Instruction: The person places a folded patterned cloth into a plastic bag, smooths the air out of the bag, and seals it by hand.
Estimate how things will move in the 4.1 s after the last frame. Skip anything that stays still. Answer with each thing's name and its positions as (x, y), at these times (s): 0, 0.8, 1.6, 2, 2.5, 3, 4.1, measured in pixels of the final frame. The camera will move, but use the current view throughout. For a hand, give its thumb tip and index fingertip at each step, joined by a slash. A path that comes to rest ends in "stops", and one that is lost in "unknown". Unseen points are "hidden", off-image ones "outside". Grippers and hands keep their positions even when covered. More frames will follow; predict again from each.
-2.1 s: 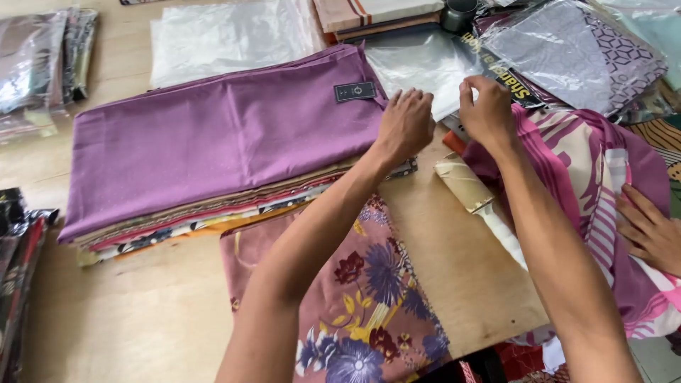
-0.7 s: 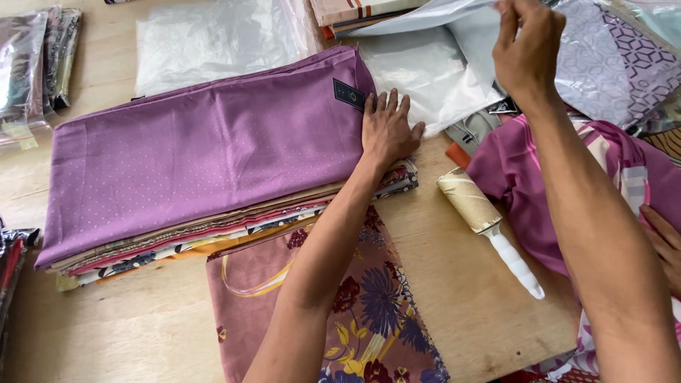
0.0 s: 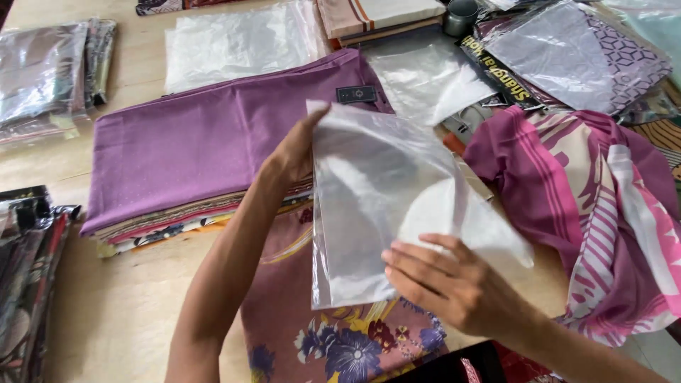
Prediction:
clear zip plastic bag: (388, 207) (369, 232) (346, 222) (351, 222) (348, 219) (235, 160) (182, 242)
clear zip plastic bag: (410, 207) (403, 217) (425, 107) (435, 87) (438, 83) (424, 91) (424, 91)
left hand: (333, 105)/(348, 128) (337, 167)/(333, 158) (289, 150)/(301, 155) (293, 155)/(307, 159) (301, 150)/(308, 155) (158, 129)/(154, 79) (265, 290)/(285, 281)
right hand: (404, 281)/(388, 273) (416, 161)/(437, 147) (460, 48)/(466, 50) (437, 35)/(449, 32) (397, 69)/(413, 62) (343, 146)/(342, 124) (226, 263)/(195, 218)

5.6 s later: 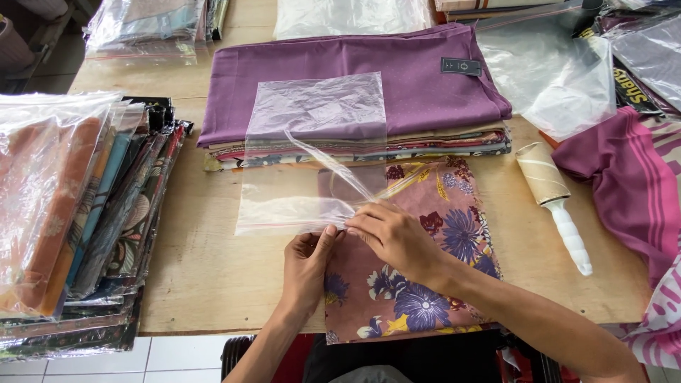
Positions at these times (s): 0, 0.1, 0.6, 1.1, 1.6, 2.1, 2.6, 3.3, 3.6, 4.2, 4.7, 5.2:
pink floral folded cloth: (406, 250) (406, 250) (406, 250) (406, 250) (406, 250) (413, 246) (486, 296) (442, 249) (435, 262) (445, 286) (441, 286) (460, 288)
clear zip plastic bag: (314, 154) (315, 154) (320, 153) (323, 149) (330, 156) (330, 156) (330, 156) (330, 156) (330, 156) (330, 156) (332, 166) (324, 173)
left hand: (333, 230)/(340, 229) (336, 232)/(342, 232) (327, 225)/(338, 243) (321, 208)/(330, 208) (337, 342)/(358, 299) (367, 316)/(384, 304) (370, 270)/(376, 262) (360, 200)/(352, 203) (381, 199)/(387, 187) (329, 252)/(337, 224) (352, 234)/(345, 229) (366, 207)/(364, 213)
right hand: (352, 234)/(346, 223) (349, 232)/(349, 225) (371, 194)/(369, 194) (367, 200)/(364, 197) (377, 349)/(368, 294) (389, 310)/(383, 295) (618, 314)/(590, 296) (474, 176)/(487, 150) (454, 201)/(439, 203) (428, 219)/(433, 222) (439, 261)/(441, 265) (481, 313)/(486, 302)

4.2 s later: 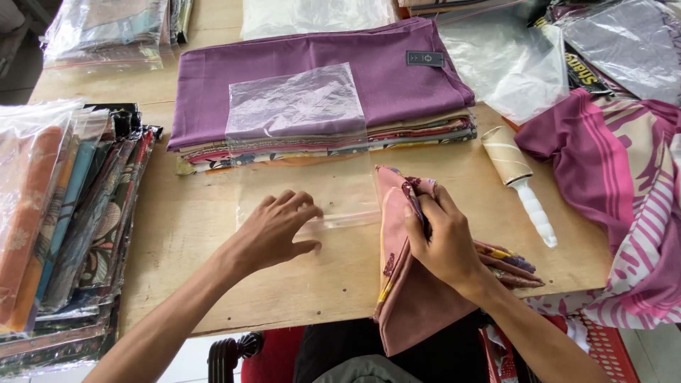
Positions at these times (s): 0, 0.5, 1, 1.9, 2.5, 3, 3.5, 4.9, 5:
pink floral folded cloth: (426, 271) (421, 271) (439, 272) (411, 277) (413, 277) (408, 281) (402, 279) (395, 265) (391, 252)
clear zip plastic bag: (301, 149) (304, 160) (296, 166) (306, 168) (320, 154) (318, 158) (324, 155) (332, 154) (329, 156)
left hand: (310, 247)/(316, 219) (331, 228)/(325, 223) (342, 200)/(341, 205) (355, 204)/(352, 211) (366, 202)/(368, 197) (353, 202)/(351, 200) (344, 211)/(338, 203) (345, 255)/(361, 220) (336, 254)/(361, 217)
right hand: (401, 206)/(406, 208) (414, 245)/(417, 249) (454, 289)/(459, 279) (375, 261)/(391, 247) (379, 216)/(380, 213) (402, 261)/(400, 236) (380, 239)/(372, 227) (380, 205)/(345, 193) (342, 197)/(330, 174)

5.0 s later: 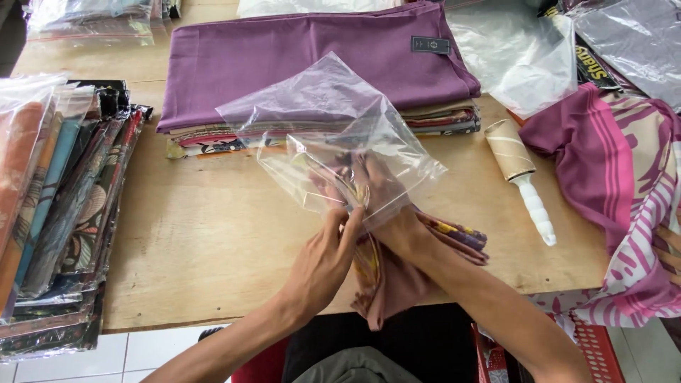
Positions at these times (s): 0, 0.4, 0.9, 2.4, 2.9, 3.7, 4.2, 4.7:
pink floral folded cloth: (388, 245) (384, 242) (370, 257) (363, 228) (367, 230) (369, 222) (380, 221) (381, 254)
clear zip plastic bag: (330, 144) (340, 179) (331, 188) (347, 196) (361, 215) (361, 214) (372, 214) (377, 258)
left hand: (332, 246)/(360, 209) (340, 300)/(363, 264) (382, 291)/(402, 263) (329, 313)/(350, 267) (381, 328)/(390, 312) (382, 326)/(396, 310) (392, 329)/(405, 314) (413, 363)/(415, 367)
right hand: (340, 187)/(329, 163) (369, 179)/(369, 151) (325, 194)/(328, 186) (340, 221)/(340, 177) (345, 236)/(345, 192) (358, 216)/(355, 172) (368, 224)/(380, 179) (364, 249)/(371, 213)

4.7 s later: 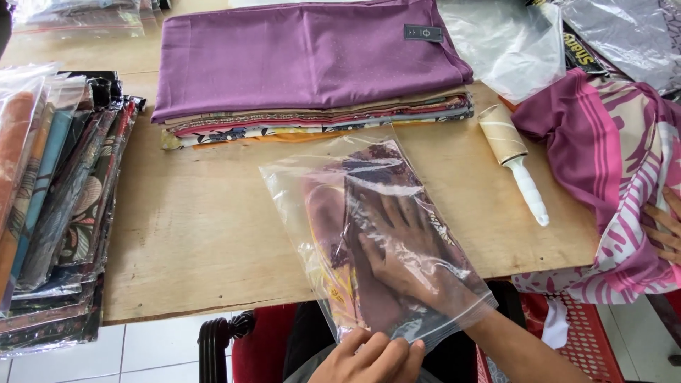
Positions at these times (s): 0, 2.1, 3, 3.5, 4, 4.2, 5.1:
pink floral folded cloth: (378, 239) (374, 229) (368, 221) (368, 216) (359, 217) (364, 216) (357, 222)
left hand: (413, 338)/(415, 342) (411, 346)/(424, 345) (414, 348)/(423, 340) (414, 351)/(419, 348) (414, 354)/(420, 350) (413, 355)/(421, 351) (409, 359)/(420, 359)
right hand: (361, 235)/(367, 199) (350, 172)/(357, 143) (314, 200)/(296, 185) (351, 173)/(333, 152) (317, 185)/(308, 196) (317, 191)/(303, 187) (304, 202)/(299, 169)

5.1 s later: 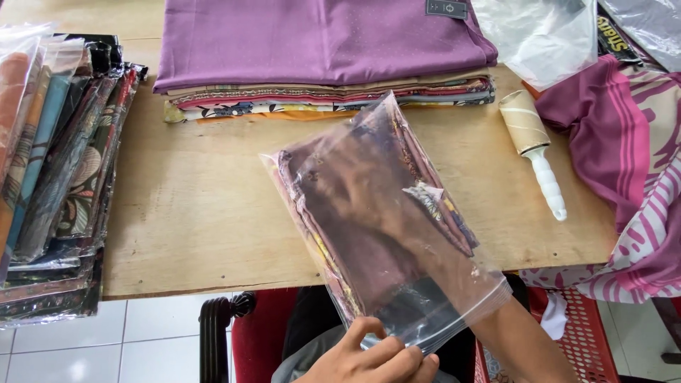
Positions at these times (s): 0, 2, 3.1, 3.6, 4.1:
pink floral folded cloth: (370, 207) (372, 203) (369, 206) (373, 210) (323, 185)
clear zip plastic bag: (383, 221) (383, 224) (383, 221) (388, 226) (327, 207)
left hand: (424, 350)/(436, 351) (313, 196)/(321, 175) (304, 161)/(295, 123) (288, 171)/(269, 171) (264, 146)/(245, 113)
right hand: (317, 184)/(312, 149) (338, 188)/(324, 164) (320, 150)/(342, 116) (330, 181)/(330, 138) (294, 149)/(327, 120)

